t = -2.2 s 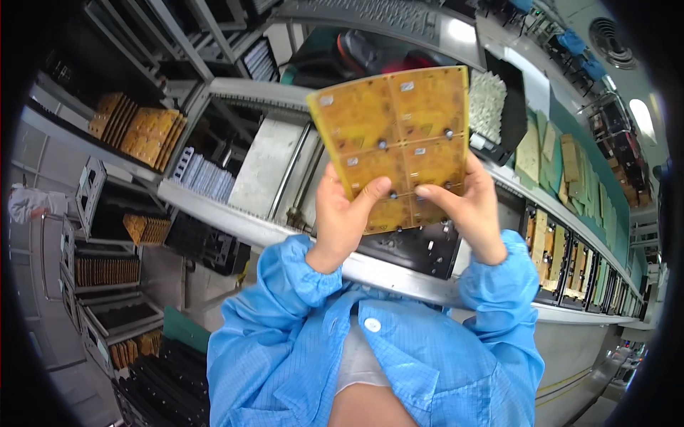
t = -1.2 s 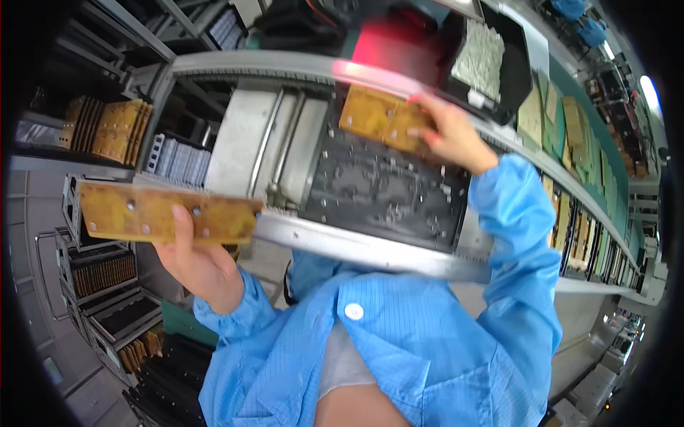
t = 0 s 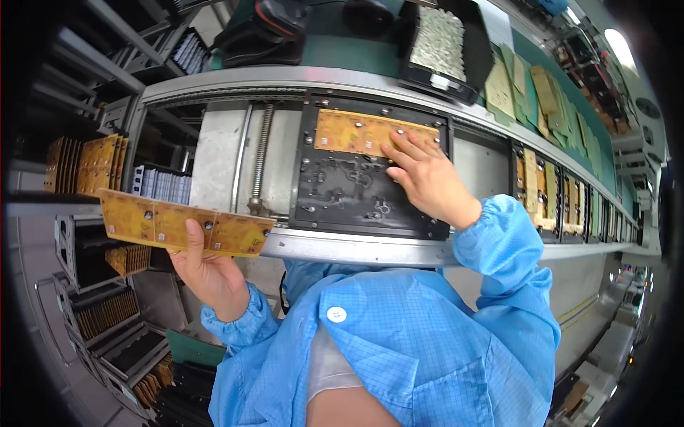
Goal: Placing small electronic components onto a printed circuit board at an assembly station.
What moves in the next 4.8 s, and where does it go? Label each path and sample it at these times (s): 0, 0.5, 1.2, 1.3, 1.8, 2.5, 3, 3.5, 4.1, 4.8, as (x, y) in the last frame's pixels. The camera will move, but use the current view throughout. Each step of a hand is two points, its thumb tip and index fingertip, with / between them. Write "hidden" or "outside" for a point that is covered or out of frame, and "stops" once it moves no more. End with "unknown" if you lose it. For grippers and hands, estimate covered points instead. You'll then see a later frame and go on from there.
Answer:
orange circuit board panel: (376, 136) (391, 140) stops
orange circuit board panel: (182, 226) (341, 142) (372, 183) (376, 184) (383, 185) (390, 185) stops
left hand: (187, 225)/(168, 207) (263, 187)/(267, 146) (302, 194)/(295, 159) (346, 214)/(334, 166) (359, 219)/(360, 180) (359, 154)/(369, 149) (366, 149)/(376, 147) (311, 212)/(321, 198) (304, 201)/(316, 197) (305, 170)/(319, 167)
right hand: (395, 171)/(387, 147) (395, 159)/(385, 126) (415, 191)/(397, 160) (413, 210)/(398, 180) (428, 217)/(424, 201) (445, 181)/(446, 181) (399, 172)/(404, 166) (388, 226)/(392, 208) (417, 217)/(423, 202) (441, 212)/(444, 214)

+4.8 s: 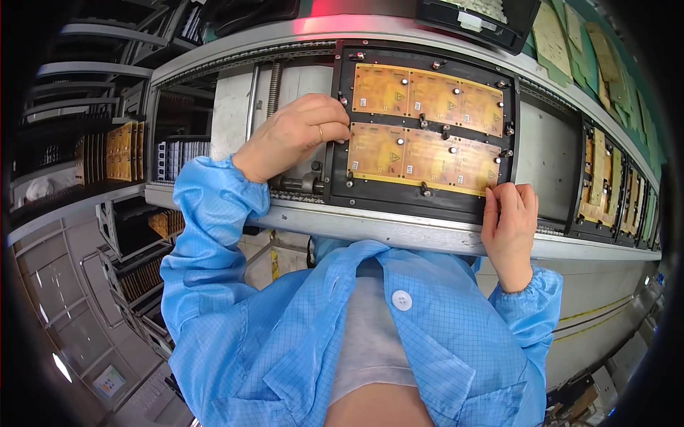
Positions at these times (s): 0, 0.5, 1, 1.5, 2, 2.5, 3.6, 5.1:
left hand: (328, 134)/(343, 131) (340, 107)/(336, 90) (356, 110)/(362, 98) (362, 61)/(355, 48) (372, 66)/(355, 71) (441, 6)/(443, 3) (440, 32)/(446, 26) (422, 71)/(430, 66)
right hand: (493, 192)/(496, 196) (517, 138)/(521, 118) (512, 135)/(513, 129) (501, 92)/(507, 86) (447, 73)/(467, 64) (469, 5)/(482, 10) (472, 62)/(466, 60) (487, 88)/(479, 80)

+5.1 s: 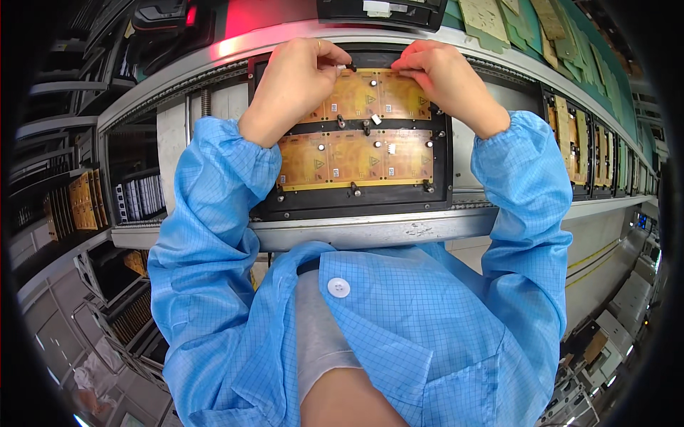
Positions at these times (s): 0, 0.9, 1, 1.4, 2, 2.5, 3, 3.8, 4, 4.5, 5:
small white connector: (341, 67) (344, 72) (346, 72) (342, 75) (361, 73) stops
small white connector: hidden hidden hidden hidden hidden (406, 127) (402, 131) (416, 133) (420, 134) (430, 135) (430, 135)
small white connector: (375, 118) (375, 118) (375, 118) (375, 118) (375, 118) (375, 118) (375, 118) (381, 120) (385, 117) (427, 113) (441, 97)
small white connector: (391, 148) (391, 148) (391, 148) (391, 148) (391, 148) (391, 148) (391, 148) (391, 148) (391, 148) (391, 148) (346, 148)
left hand: (332, 67)/(342, 59) (340, 70)/(343, 61) (341, 71)/(346, 63) (336, 76)/(344, 69) outside outside outside (359, 136)/(380, 105) (363, 135)/(383, 99) (360, 132)/(380, 96) (403, 159)/(405, 137)
right hand: (409, 68)/(398, 61) outside outside outside (418, 105)/(405, 96) (424, 130)/(417, 124) (420, 136)/(412, 127) (392, 121)/(383, 108) (390, 122)/(386, 110) (432, 118)/(431, 106) (437, 101)/(435, 92)

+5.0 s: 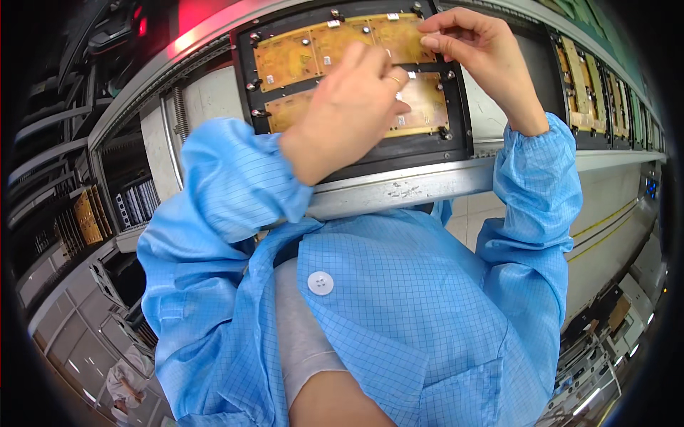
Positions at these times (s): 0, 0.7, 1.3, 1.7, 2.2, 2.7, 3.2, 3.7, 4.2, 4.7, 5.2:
tan weight strip: hidden hidden hidden hidden hidden hidden hidden hidden hidden (449, 40) (424, 56)
small white connector: (432, 35) (302, 26) (290, 36) (283, 39) (301, 30) stops
small white connector: (337, 102) (263, 116) (260, 118) (290, 94) (299, 94) (307, 94) (314, 93) (315, 91) (320, 93) stops
left hand: (401, 108)/(400, 83) (257, 118)/(267, 105) (257, 121)/(267, 106) (283, 98)/(290, 86) (309, 98)/(315, 90) (306, 104)/(310, 94) (306, 106)/(314, 92) (306, 107)/(314, 90) (309, 105)/(318, 89) (292, 131)/(325, 87) (290, 115)/(326, 86)
right hand: (429, 42)/(425, 33) (313, 24)/(301, 24) (300, 31)/(287, 25) (298, 42)/(281, 31) outside outside outside outside outside (462, 104)/(470, 70) (427, 110)/(434, 80)

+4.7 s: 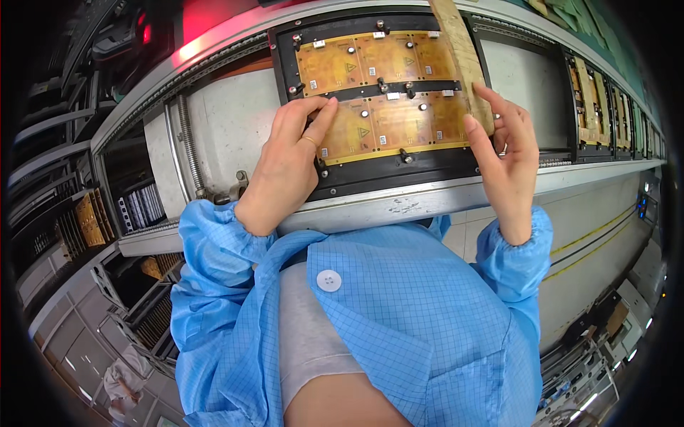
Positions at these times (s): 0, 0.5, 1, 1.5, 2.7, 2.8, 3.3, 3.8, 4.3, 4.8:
orange circuit board panel: (383, 60) (383, 60) (383, 60) (383, 60) (383, 60) (383, 60) (391, 59) (480, 59) (525, 66) (559, 73)
orange circuit board panel: (398, 123) (398, 123) (398, 123) (398, 123) (398, 123) (398, 123) (404, 125) (498, 120) (544, 123) (573, 121)
black carrier tray: (389, 94) (389, 94) (389, 94) (389, 94) (389, 94) (389, 94) (398, 94) (488, 90) (533, 94) (566, 97)
tan weight strip: (461, 59) (435, 73) stops
green weight strip: hidden hidden hidden hidden (282, 89) (276, 75) (646, 137) stops
left hand: (303, 146)/(337, 103) (301, 131)/(339, 102) (219, 171)/(234, 148) (252, 191)/(269, 162) (266, 202)/(291, 175) (266, 202)/(291, 175) (273, 167)/(290, 115) (355, 147)/(383, 100) (421, 138)/(445, 96) (452, 135)/(473, 92)
right hand: (471, 122)/(480, 88) (436, 126)/(444, 97) outside outside/(559, 14) (351, 142)/(369, 105) (358, 140)/(372, 103) (542, 119)/(549, 98) (566, 185)/(575, 184) (566, 192)/(572, 193) (495, 159)/(512, 172)

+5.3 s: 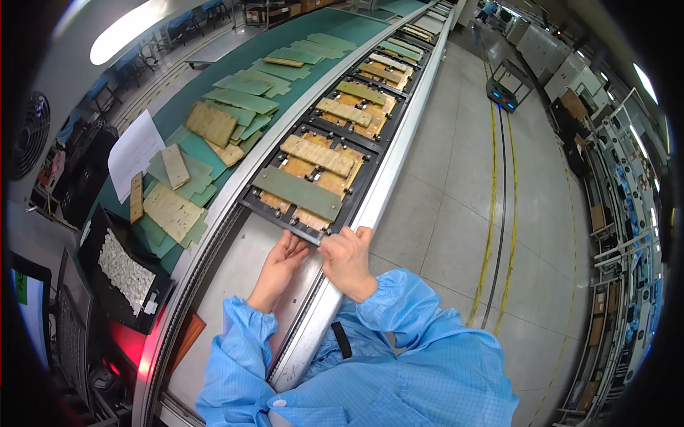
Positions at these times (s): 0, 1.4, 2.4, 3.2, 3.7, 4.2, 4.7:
black carrier tray: (314, 177) (362, 105) (373, 70) hidden hidden hidden hidden
black carrier tray: hidden hidden hidden outside hidden outside (229, 352)
left hand: (302, 261)/(297, 224) outside outside outside unknown
right hand: (325, 250)/(327, 255) (381, 142)/(389, 139) (374, 95)/(377, 88) unknown

